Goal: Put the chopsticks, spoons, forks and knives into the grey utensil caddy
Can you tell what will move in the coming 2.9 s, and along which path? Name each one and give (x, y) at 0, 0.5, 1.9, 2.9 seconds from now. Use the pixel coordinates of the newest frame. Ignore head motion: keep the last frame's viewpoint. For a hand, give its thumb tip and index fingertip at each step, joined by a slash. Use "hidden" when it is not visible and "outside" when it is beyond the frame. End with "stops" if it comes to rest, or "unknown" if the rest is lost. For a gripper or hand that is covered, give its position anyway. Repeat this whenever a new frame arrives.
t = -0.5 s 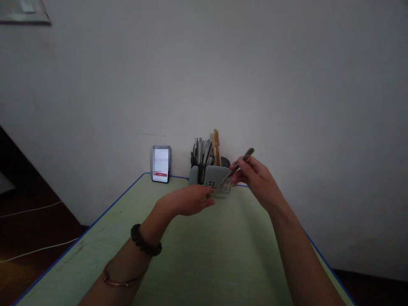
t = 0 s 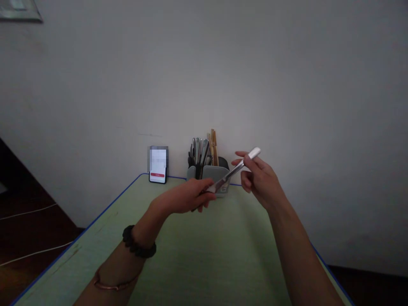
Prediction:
left hand: (216, 196)/(211, 199) (220, 194)/(217, 200) (210, 187)/(209, 193) (207, 206)/(203, 206)
right hand: (243, 155)/(237, 154) (262, 143)/(250, 156) (263, 145)/(255, 157) (249, 160)/(246, 155)

